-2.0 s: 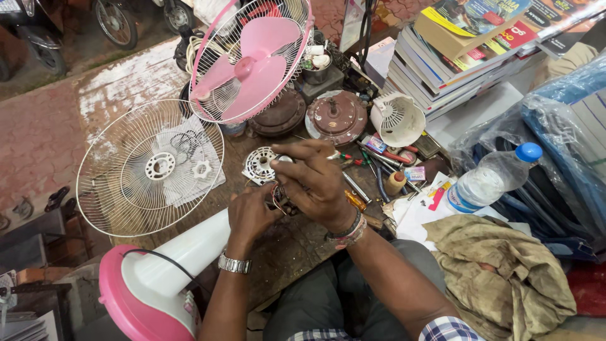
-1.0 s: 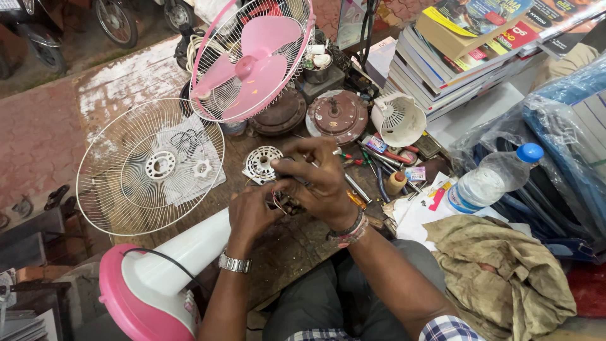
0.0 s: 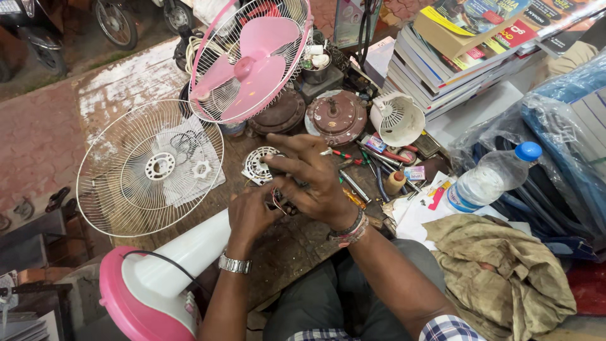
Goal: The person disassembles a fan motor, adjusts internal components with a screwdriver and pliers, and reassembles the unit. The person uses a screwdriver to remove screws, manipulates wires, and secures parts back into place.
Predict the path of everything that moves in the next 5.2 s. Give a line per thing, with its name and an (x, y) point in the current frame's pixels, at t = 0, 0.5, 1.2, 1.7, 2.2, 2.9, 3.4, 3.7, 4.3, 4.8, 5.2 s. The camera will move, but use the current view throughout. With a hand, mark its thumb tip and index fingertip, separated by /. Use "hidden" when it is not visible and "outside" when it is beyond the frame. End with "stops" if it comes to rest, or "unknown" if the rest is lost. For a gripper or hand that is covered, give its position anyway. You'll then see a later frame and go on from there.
black-handled screwdriver: (295, 176) (287, 171) (287, 173) (285, 170) (286, 167) (286, 168) (290, 172) stops
right hand: (276, 179)/(270, 160) (273, 184)/(271, 161) (269, 189)/(270, 163) (274, 181)/(271, 165) (278, 177)/(272, 159) (281, 174)/(278, 158) (271, 183)/(271, 158) (278, 174)/(273, 156) (271, 178)/(271, 149) (271, 186)/(261, 159) (272, 188)/(264, 163)

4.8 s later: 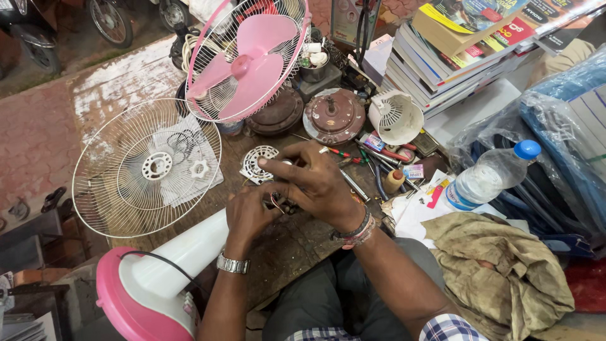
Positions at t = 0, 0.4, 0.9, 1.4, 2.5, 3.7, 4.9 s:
black-handled screwdriver: (288, 170) (291, 171) (293, 176) (289, 173) (365, 133) (312, 176) (312, 176)
fan motor on pink and white stand: (281, 200) (282, 201) (281, 199) (281, 196) (285, 193) (283, 190) (283, 186)
left hand: (281, 213)/(279, 190) (281, 213)/(275, 188) (282, 214)/(274, 184) (280, 211)/(275, 182) (278, 211)/(272, 184) (273, 209)/(267, 183) (275, 208)/(266, 181)
right hand: (271, 186)/(261, 158) (272, 187)/(264, 162) (276, 179)/(268, 157) (282, 180)/(275, 150) (349, 142)/(364, 121) (314, 193)/(309, 186) (310, 191)/(314, 184)

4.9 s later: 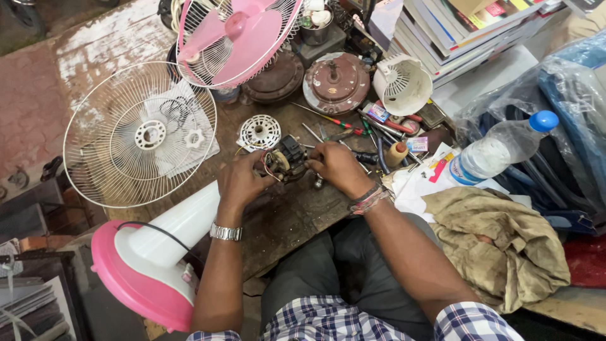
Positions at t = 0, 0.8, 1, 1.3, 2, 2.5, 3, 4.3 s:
right hand: (311, 165)/(315, 158) (321, 156)/(322, 150) (329, 157)/(328, 151) (327, 152)/(327, 142) (285, 188)/(289, 180) (285, 186)/(291, 183) (281, 183)/(292, 181) (281, 187)/(285, 180)

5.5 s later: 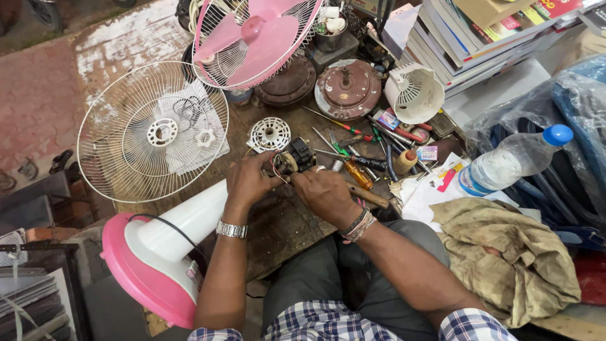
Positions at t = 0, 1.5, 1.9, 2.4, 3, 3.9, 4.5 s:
black-handled screwdriver: (361, 160) (361, 160) (361, 160) (361, 160) (337, 154) (340, 158) (330, 157)
right hand: (296, 184)/(301, 185) (322, 159)/(320, 147) (342, 142)/(342, 135) (358, 146)/(358, 140) (354, 141)/(356, 139) (346, 144)/(352, 139) (339, 157)/(343, 152)

